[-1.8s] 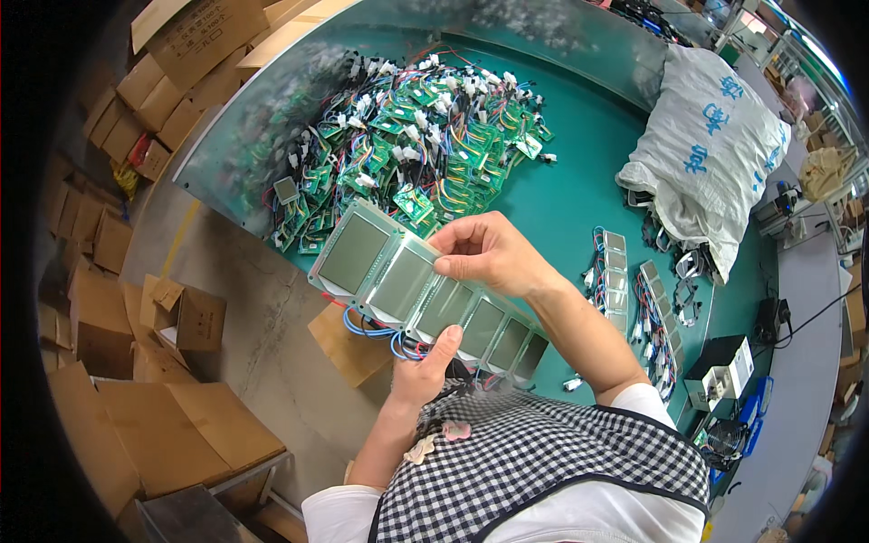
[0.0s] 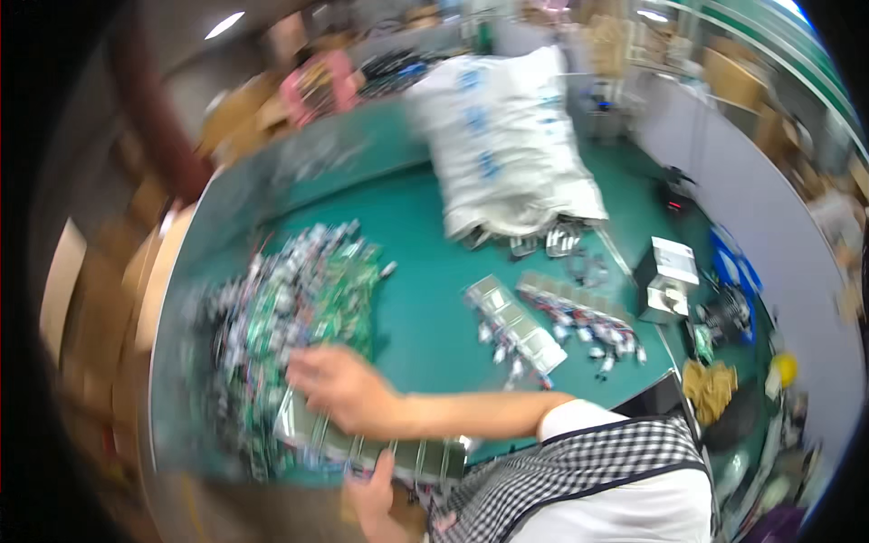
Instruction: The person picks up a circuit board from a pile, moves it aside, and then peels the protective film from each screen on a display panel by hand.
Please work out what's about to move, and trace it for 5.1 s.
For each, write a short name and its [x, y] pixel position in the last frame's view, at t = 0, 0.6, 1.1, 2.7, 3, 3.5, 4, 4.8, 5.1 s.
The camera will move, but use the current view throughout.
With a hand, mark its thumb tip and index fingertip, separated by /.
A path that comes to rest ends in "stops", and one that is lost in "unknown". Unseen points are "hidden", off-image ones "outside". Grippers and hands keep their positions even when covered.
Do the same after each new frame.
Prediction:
six-screen display circuit panel with wires: [369, 441] [397, 433] [398, 430] [369, 482] [382, 437] [378, 433] [385, 435] [370, 428] [357, 422]
left hand: [389, 456]/[366, 437] [402, 441]/[372, 419] [414, 445]/[402, 431] [317, 453]/[335, 428] [321, 496]/[334, 462] [357, 477]/[348, 460] [367, 472]/[356, 455] [359, 456]/[342, 449] [347, 448]/[332, 438]
right hand: [318, 402]/[294, 375] [334, 442]/[340, 411] [345, 419]/[349, 404] [426, 400]/[416, 399] [420, 373]/[412, 357] [402, 381]/[395, 373] [405, 391]/[399, 379] [396, 395]/[386, 373] [380, 399]/[366, 383]

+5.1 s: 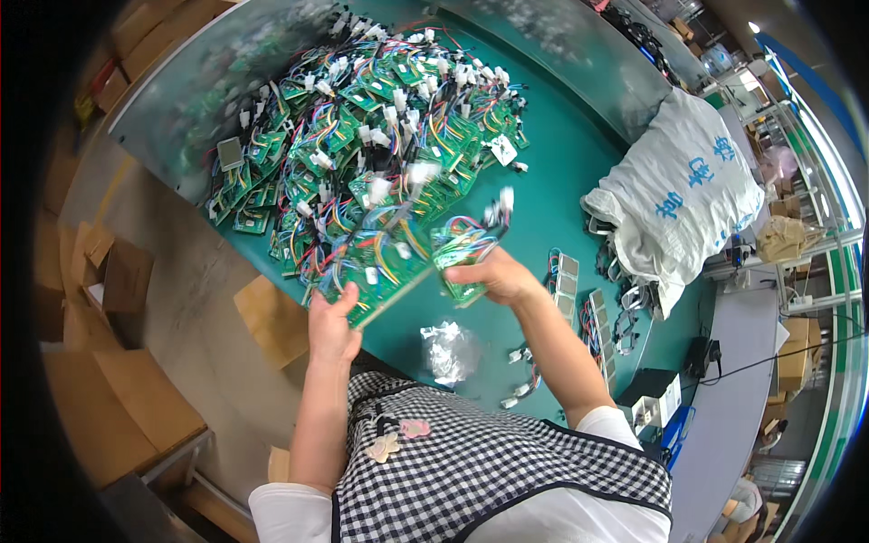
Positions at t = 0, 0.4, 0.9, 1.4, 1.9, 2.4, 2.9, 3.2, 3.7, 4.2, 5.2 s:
six-screen display circuit panel with wires: [394, 269] [399, 240] [450, 183] [467, 93] [491, 100] hidden hidden hidden hidden hidden hidden
six-screen display circuit panel with wires: [565, 296] [565, 296] [565, 296] [565, 296] [565, 296] [566, 311] [439, 287] [417, 307] [415, 307] [414, 312] [418, 321]
left hand: [356, 285]/[344, 256] [372, 254]/[358, 231] [432, 202]/[419, 182] [462, 112]/[460, 107] [467, 121]/[483, 92] [489, 293]/[489, 279] [466, 340]/[473, 313] [455, 347]/[454, 318] [445, 355]/[443, 335] [454, 347]/[452, 327] [437, 369]/[445, 351]
right hand: [448, 274]/[441, 242] [462, 242]/[454, 220] [446, 210]/[458, 181] [468, 118]/[487, 96] [592, 251]/[602, 251] [551, 326]/[578, 319] [501, 331]/[528, 252] [445, 311]/[443, 264] [424, 347]/[455, 320] [446, 310]/[455, 289] [465, 305]/[458, 294]

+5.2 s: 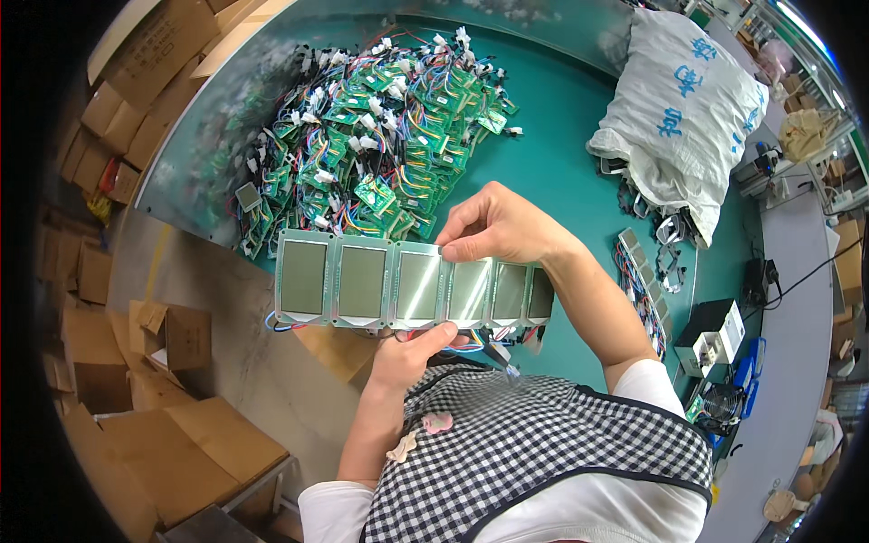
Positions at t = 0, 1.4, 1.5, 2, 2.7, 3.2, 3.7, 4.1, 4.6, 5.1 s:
six-screen display circuit panel with wires: [417, 285] [414, 291] [416, 287] [400, 258] [405, 266] [393, 271] [395, 271] [360, 262] [327, 259] [377, 269]
left hand: [445, 328]/[452, 310] [451, 330]/[456, 313] [450, 324]/[457, 309] [432, 286]/[426, 264] [417, 279]/[428, 260] [408, 280]/[415, 262] [405, 281]/[420, 267] [347, 275]/[368, 260] [309, 282]/[327, 258] [369, 283]/[383, 259]
right hand: [446, 257]/[441, 250] [435, 266]/[450, 257] [430, 267]/[452, 251] [461, 311]/[474, 304] [461, 252]/[455, 207] [443, 291]/[452, 265] [444, 279]/[457, 269] [502, 319]/[500, 313] [550, 251]/[568, 238] [456, 269]/[471, 252]

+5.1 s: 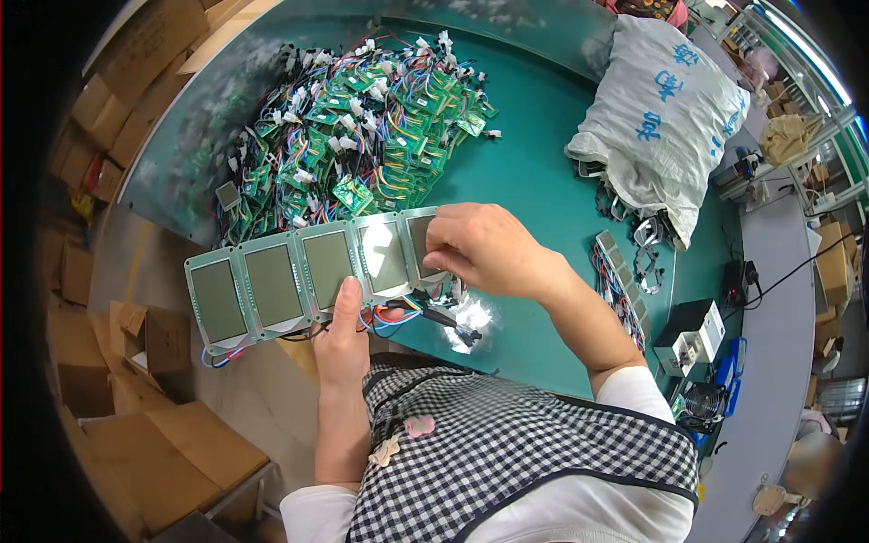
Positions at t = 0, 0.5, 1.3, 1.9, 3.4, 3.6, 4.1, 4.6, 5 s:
six-screen display circuit panel with wires: [353, 269] [308, 260] [350, 267] [358, 265] [405, 273] [406, 278] [371, 270] [322, 262] [403, 265]
left hand: [345, 282]/[359, 258] [290, 280]/[305, 261] [332, 286]/[351, 265] [366, 275]/[381, 270] [433, 301]/[432, 279] [433, 312]/[428, 284] [400, 283]/[401, 267] [334, 271]/[343, 263] [431, 289]/[415, 256]
right hand: [432, 269]/[447, 251] [490, 319]/[489, 314] [466, 269]/[475, 259] [517, 276]/[518, 273] [373, 265]/[361, 226] [377, 270]/[363, 244] [412, 279]/[415, 274] [484, 283]/[492, 273] [346, 262]/[315, 209]

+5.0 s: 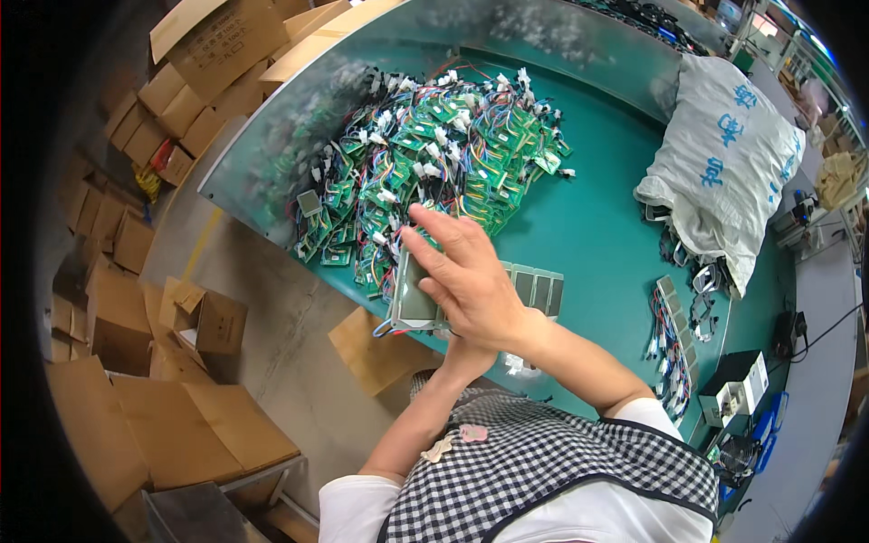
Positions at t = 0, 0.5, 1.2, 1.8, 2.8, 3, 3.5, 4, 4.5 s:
six-screen display circuit panel with wires: [478, 292] [476, 302] [452, 296] [490, 290] [496, 301] [497, 305] [487, 295] [472, 290] [477, 279]
left hand: [501, 317]/[490, 284] [498, 319]/[493, 294] [466, 323]/[479, 295] [404, 304]/[420, 292] [439, 303]/[483, 293] [482, 314]/[481, 291] [451, 317]/[450, 296] [449, 308]/[440, 287] [458, 297]/[441, 278]
right hand: [432, 283]/[412, 233] [440, 301]/[435, 295] [591, 274]/[544, 296] [576, 287]/[566, 252] [512, 300]/[508, 284] [498, 311]/[500, 298] [538, 279]/[538, 260] [536, 287]/[531, 275] [506, 289]/[505, 268]

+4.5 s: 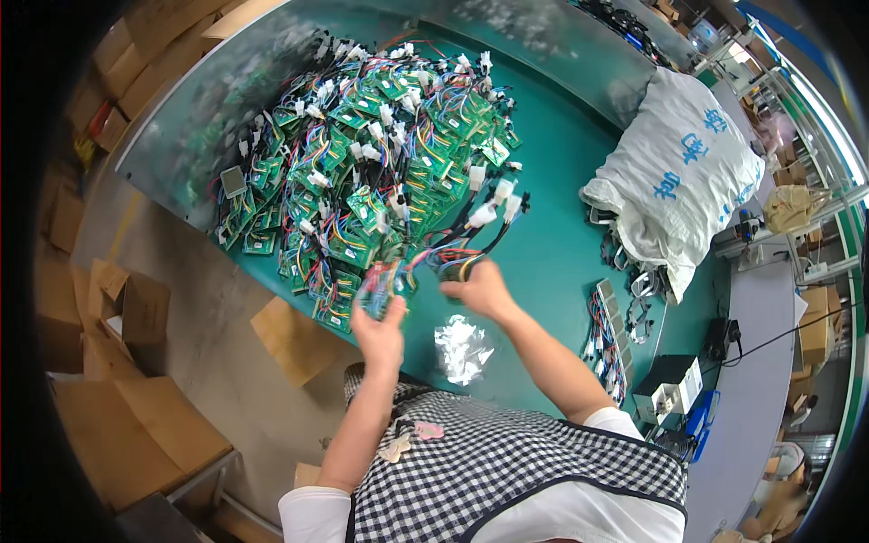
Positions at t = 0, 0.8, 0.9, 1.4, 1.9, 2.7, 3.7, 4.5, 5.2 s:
six-screen display circuit panel with wires: [414, 277] [437, 117] [427, 129] [479, 113] hidden hidden hidden hidden hidden
six-screen display circuit panel with wires: [616, 327] hidden hidden hidden [602, 332] [588, 272] [421, 306] [405, 299] [356, 287]
left hand: [394, 297]/[376, 276] [432, 137]/[426, 133] [429, 145]/[430, 151] [428, 142]/[433, 114] [477, 245]/[482, 223] [531, 327]/[521, 280] [457, 335]/[448, 295] [444, 328]/[435, 288] [351, 301]/[343, 269]
right hand: [446, 290]/[445, 267] [445, 141]/[445, 102] [430, 141]/[437, 102] [542, 215]/[558, 195] [595, 353]/[620, 346] [611, 298]/[614, 293] [444, 309]/[441, 283] [434, 304]/[436, 282] [506, 316]/[522, 316]

